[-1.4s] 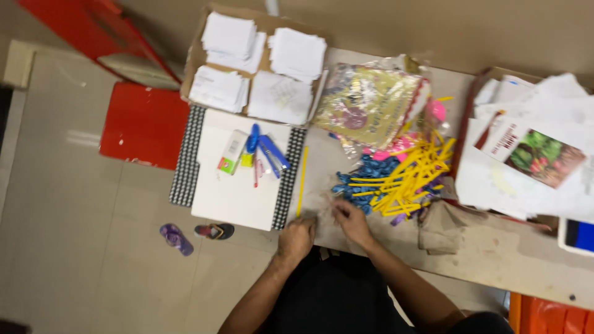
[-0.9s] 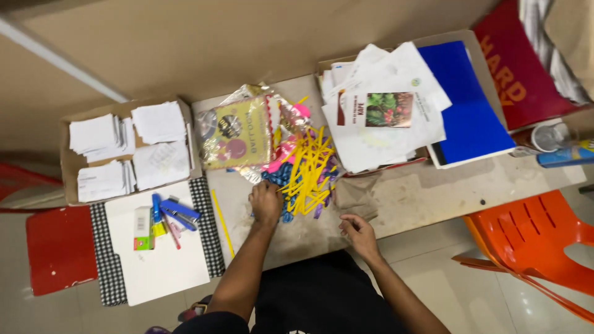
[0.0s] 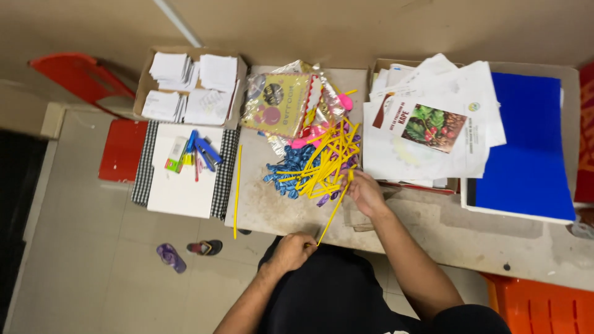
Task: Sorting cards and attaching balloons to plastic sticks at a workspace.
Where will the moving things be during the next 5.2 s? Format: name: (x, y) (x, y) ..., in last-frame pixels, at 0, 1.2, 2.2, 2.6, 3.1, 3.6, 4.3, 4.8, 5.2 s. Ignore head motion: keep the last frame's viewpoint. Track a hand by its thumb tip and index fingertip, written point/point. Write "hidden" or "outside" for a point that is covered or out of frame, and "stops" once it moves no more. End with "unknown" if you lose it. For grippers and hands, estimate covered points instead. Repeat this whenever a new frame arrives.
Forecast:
long yellow balloon: (334, 210) (247, 180) (247, 185) stops
long yellow balloon: hidden hidden hidden hidden hidden (364, 198) (300, 193) (274, 185) (259, 185)
left hand: (314, 247)/(314, 244) (236, 215)/(234, 210) (237, 212)/(237, 209) (272, 195)/(269, 195) (299, 168)/(299, 165) (355, 219)/(358, 217) (268, 224)/(268, 222) (256, 223)/(256, 222) (244, 226)/(243, 225)
right hand: (351, 173)/(344, 173) (258, 143)/(260, 139) (257, 167)/(258, 167) (289, 225)/(289, 224) (371, 226)/(369, 223) (362, 187)/(348, 188) (334, 148)/(327, 152) (277, 148)/(279, 145) (262, 150)/(266, 145)

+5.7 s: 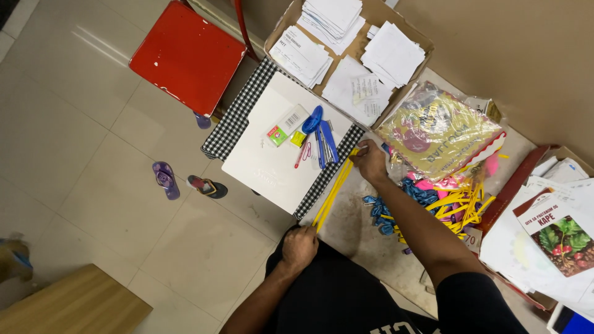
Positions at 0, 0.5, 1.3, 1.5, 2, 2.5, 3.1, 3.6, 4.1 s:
long yellow balloon: hidden hidden hidden hidden (452, 215) (476, 242) (462, 218) (339, 191) (319, 191)
left hand: (315, 236)/(312, 234) (323, 240)/(317, 220) (343, 225)/(342, 223) (395, 235)/(396, 232) (449, 221)/(444, 217) (473, 240)/(475, 240) (418, 235)/(423, 231) (301, 229)/(301, 224) (285, 231)/(283, 228)
right hand: (349, 157)/(358, 146) (355, 181)/(359, 175) (358, 230)/(357, 224) (385, 252)/(385, 247) (447, 305)/(442, 298) (486, 280)/(481, 271) (507, 213)/(496, 204) (370, 148)/(373, 147) (340, 149)/(342, 150)

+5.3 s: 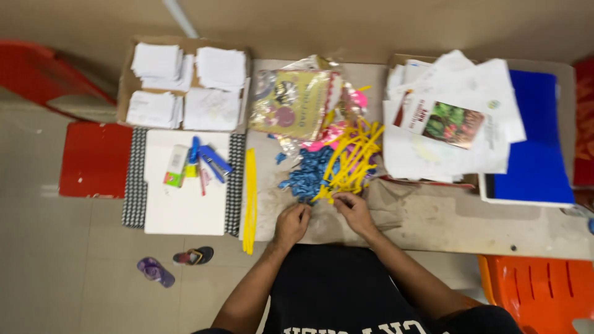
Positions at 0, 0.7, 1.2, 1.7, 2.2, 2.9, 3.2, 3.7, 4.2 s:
long yellow balloon: hidden (354, 171) (379, 198) (385, 208) (377, 175) (242, 214) (247, 211) (247, 212) hidden
left hand: (308, 210)/(308, 210) (349, 170)/(346, 169) (369, 198)/(369, 193) (384, 217)/(380, 204) (337, 199)/(339, 190) (228, 259)/(226, 250) (237, 263)/(236, 260) (240, 267)/(237, 255) (263, 232)/(264, 229)
right hand: (335, 202)/(332, 199) (404, 215)/(400, 211) (390, 205)/(383, 203) (381, 208)/(377, 204) (421, 156)/(420, 157) (255, 164)/(256, 165) (257, 164)/(258, 163) (260, 167)/(265, 164) (289, 227)/(288, 226)

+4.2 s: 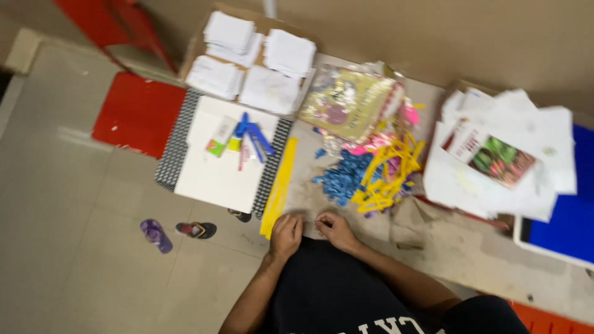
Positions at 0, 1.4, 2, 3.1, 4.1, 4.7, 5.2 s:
long yellow balloon: hidden (412, 209) (400, 238) (372, 229) (297, 186) (289, 193) (289, 199)
left hand: (299, 220)/(300, 217) (415, 220)/(419, 216) (402, 237)/(409, 234) (382, 217)/(382, 212) (264, 233)/(265, 229) (264, 234)/(262, 232) (263, 239)/(260, 234)
right hand: (319, 223)/(318, 222) (422, 224)/(418, 211) (414, 239)/(409, 231) (379, 226)/(372, 223) (317, 149)/(315, 147) (296, 152)/(298, 153) (305, 182)/(304, 181)

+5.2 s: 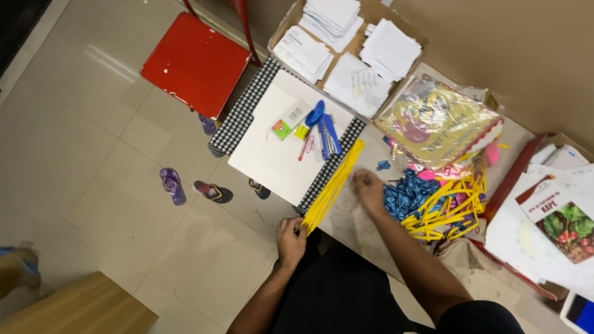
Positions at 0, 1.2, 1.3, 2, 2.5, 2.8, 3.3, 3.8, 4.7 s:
long yellow balloon: hidden hidden hidden hidden hidden hidden (452, 212) (462, 242) (351, 197)
beige cloth rag: (466, 262) (449, 248) (455, 250) (467, 266) (480, 271) stops
left hand: (304, 226)/(302, 220) (461, 241)/(478, 229) (469, 246)/(482, 229) (491, 264)/(494, 260) (466, 232)/(461, 229) (477, 238)/(468, 228) (458, 227)/(453, 219) (468, 266)/(475, 262) (306, 237)/(308, 231)
right hand: (357, 177)/(355, 176) (472, 287)/(478, 278) (480, 291)/(489, 282) (527, 295)/(524, 291) (527, 306)/(532, 290) (500, 294)/(496, 281) (478, 281)/(474, 271) (465, 252)/(449, 245) (397, 162)/(388, 162)

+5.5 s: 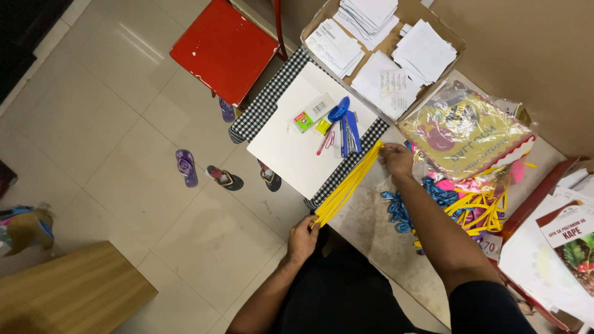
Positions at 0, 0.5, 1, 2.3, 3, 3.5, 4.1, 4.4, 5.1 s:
long yellow balloon: hidden hidden hidden (486, 227) (549, 284) (473, 240) (378, 192) (362, 189) (354, 194)
left hand: (318, 223)/(316, 217) (320, 227)/(321, 220) (411, 233)/(408, 232) (491, 246)/(492, 246) (507, 286)/(509, 280) (400, 245)/(399, 240) (329, 222)/(328, 221) (320, 222)/(318, 223) (320, 226)/(312, 224)
right hand: (381, 149)/(383, 146) (383, 198)/(381, 193) (422, 248)/(419, 243) (507, 307)/(501, 300) outside (582, 246)/(573, 242) (432, 172)/(431, 162) (402, 158)/(400, 156) (384, 165)/(390, 168)

